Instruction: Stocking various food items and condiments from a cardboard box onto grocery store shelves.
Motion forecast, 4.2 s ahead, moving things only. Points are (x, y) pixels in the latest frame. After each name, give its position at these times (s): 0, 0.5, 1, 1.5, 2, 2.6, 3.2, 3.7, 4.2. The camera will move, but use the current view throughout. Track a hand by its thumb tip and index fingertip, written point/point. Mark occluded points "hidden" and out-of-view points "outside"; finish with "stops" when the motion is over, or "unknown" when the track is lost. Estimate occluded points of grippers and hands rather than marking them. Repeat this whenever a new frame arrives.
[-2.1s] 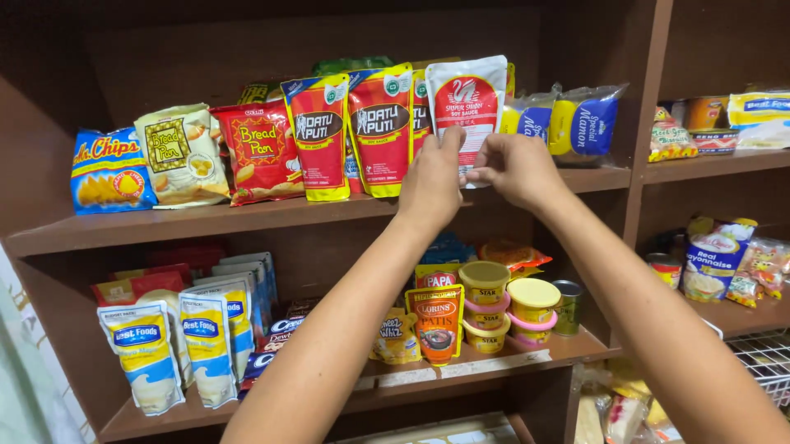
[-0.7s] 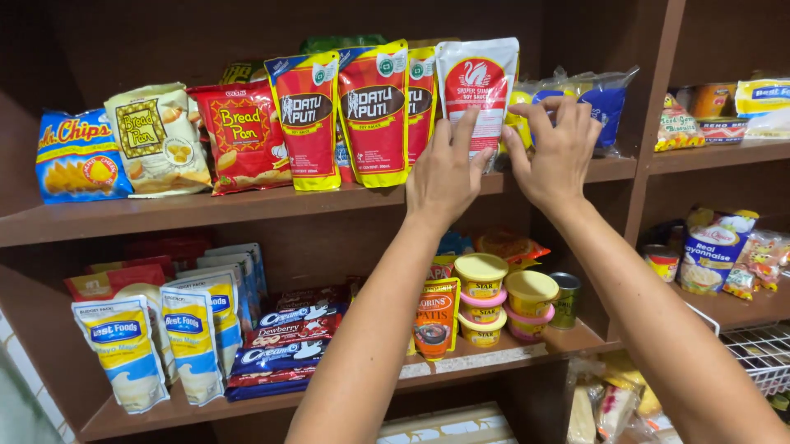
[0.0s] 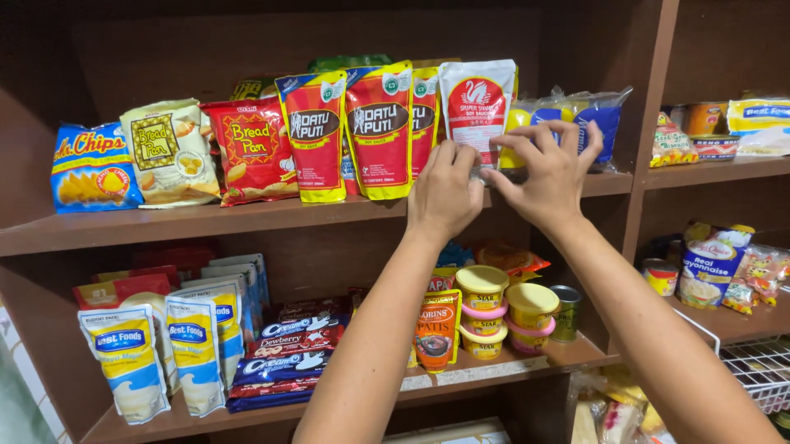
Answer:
left hand: (475, 178)/(473, 161) (478, 176)/(475, 163) (484, 172)/(479, 146) (472, 168)/(478, 121) (415, 172)/(405, 123) (417, 165)/(398, 116) (391, 180)/(333, 140) (396, 190)/(338, 146) (398, 180)/(354, 132)
right hand: (486, 173)/(497, 145) (496, 183)/(505, 161) (501, 179)/(503, 155) (477, 170)/(480, 119) (417, 176)/(427, 125) (426, 178)/(432, 130) (415, 184)/(427, 131) (410, 192)/(430, 130) (426, 195)/(442, 142)

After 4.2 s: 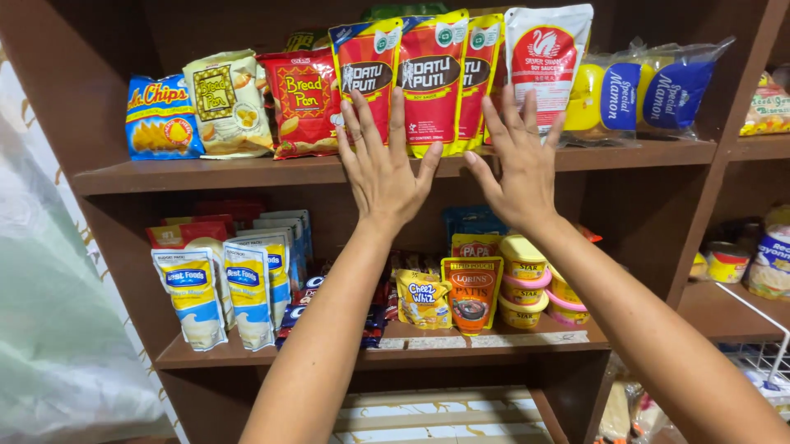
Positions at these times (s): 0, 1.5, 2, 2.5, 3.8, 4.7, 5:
left hand: (438, 141)/(393, 88) (431, 145)/(392, 92) (440, 157)/(388, 101) (392, 422)/(385, 402) outside outside (447, 423)/(434, 403)
right hand: (467, 158)/(488, 99) (468, 185)/(520, 128) (471, 219)/(505, 154) outside outside outside outside

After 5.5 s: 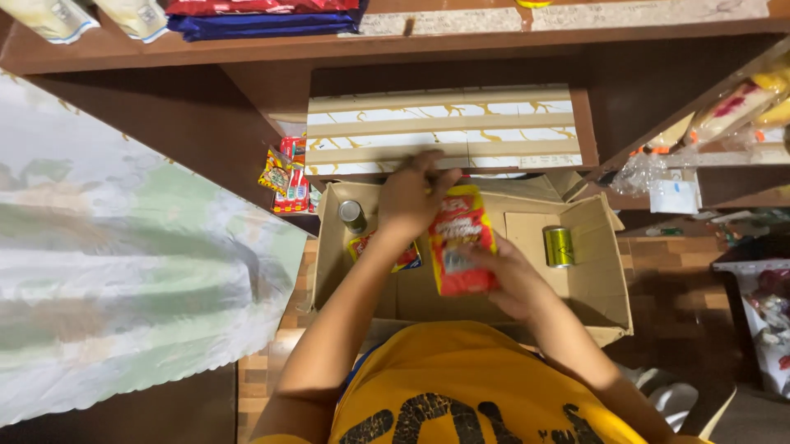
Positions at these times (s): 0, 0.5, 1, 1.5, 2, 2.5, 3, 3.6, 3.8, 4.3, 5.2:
Papa banana ketchup pouch: (462, 241) (474, 222) (492, 212) (479, 230) (472, 239) (458, 225) (480, 200) (528, 72) outside hidden hidden
left hand: (464, 181)/(450, 175) (469, 274)/(479, 254) (448, 220)/(446, 202) (448, 223)/(454, 239) (442, 199)/(451, 208) (421, 192)/(445, 197) (472, 258)/(460, 206) (506, 178)/(492, 75) (523, 96)/outside unknown
right hand: (466, 251)/(456, 233) (488, 223)/(472, 220) (518, 217)/(491, 201) (519, 206)/(481, 206) (511, 208)/(475, 210) (491, 218)/(468, 220) (493, 231)/(488, 210) (520, 164)/(570, 44) (566, 70)/outside unknown

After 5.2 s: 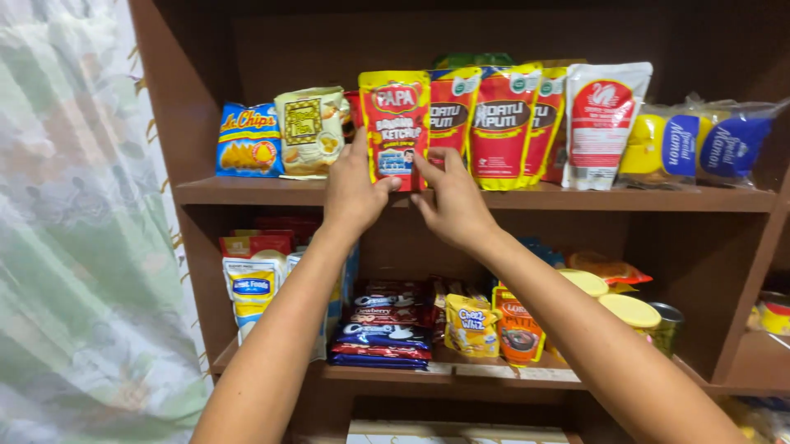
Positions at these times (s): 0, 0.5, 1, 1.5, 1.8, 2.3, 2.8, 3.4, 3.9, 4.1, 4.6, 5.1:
Papa banana ketchup pouch: (396, 131) (393, 132) (393, 135) (389, 123) (402, 111) hidden hidden hidden hidden hidden hidden hidden
left hand: (397, 181)/(365, 127) (394, 185)/(363, 155) (395, 187)/(388, 181) (392, 178)/(384, 172) (405, 201)/(400, 186) outside outside outside outside outside outside outside
right hand: (417, 197)/(416, 151) (410, 202)/(410, 176) (400, 204)/(403, 176) (407, 199)/(407, 181) (473, 250)/(467, 223) outside outside outside outside outside outside outside

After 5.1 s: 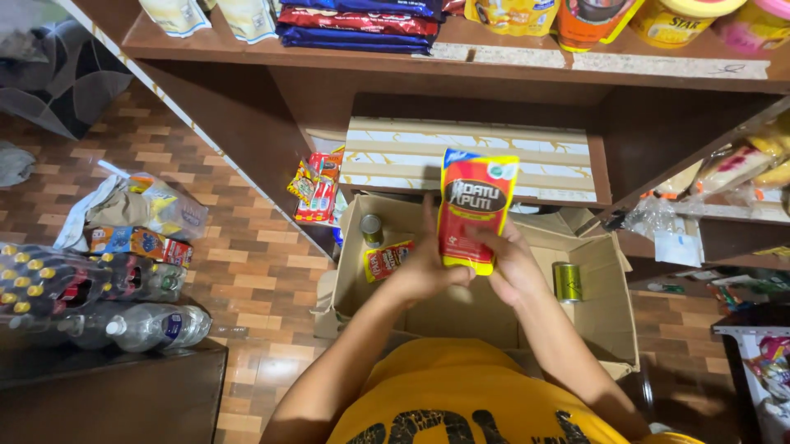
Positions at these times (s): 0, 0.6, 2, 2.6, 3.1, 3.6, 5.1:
red Datu Puti soy sauce pouch: (475, 211) (489, 213) (521, 109) outside outside outside (482, 103)
left hand: (472, 268)/(425, 203) (488, 270)/(462, 203) (495, 192)/(478, 104) (497, 85)/outside (491, 104)/(501, 55) (486, 109)/(501, 56) (390, 306)/(386, 303)
right hand: (472, 229)/(468, 211) (518, 202)/(494, 196) (497, 174)/(535, 107) (514, 73)/(573, 6) (515, 63)/(529, 59) (516, 62)/(529, 52) (432, 308)/(428, 296)

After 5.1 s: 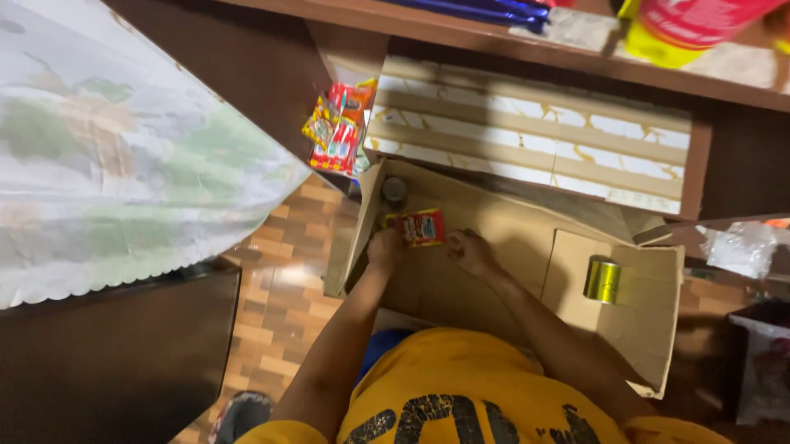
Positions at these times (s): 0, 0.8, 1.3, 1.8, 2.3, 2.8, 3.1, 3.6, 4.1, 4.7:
Papa banana ketchup pouch: (416, 228) (412, 222) (440, 218) (542, 237) (570, 268) (570, 280) (557, 257) (621, 251) outside hidden
left hand: (404, 240)/(399, 235) (392, 250)/(397, 242) (429, 226)/(441, 229) (475, 236)/(484, 208) (496, 194)/(491, 201) (488, 191)/(481, 207) (473, 168)/(469, 185) (505, 227)/(504, 166) (591, 198)/(618, 67) unknown
right hand: (449, 249)/(447, 235) (443, 238)/(438, 237) (450, 235)/(439, 232) (541, 212)/(506, 215) (540, 211)/(511, 206) (530, 206)/(513, 200) (504, 240)/(499, 214) (530, 222)/(536, 200) (614, 179)/(630, 136) unknown

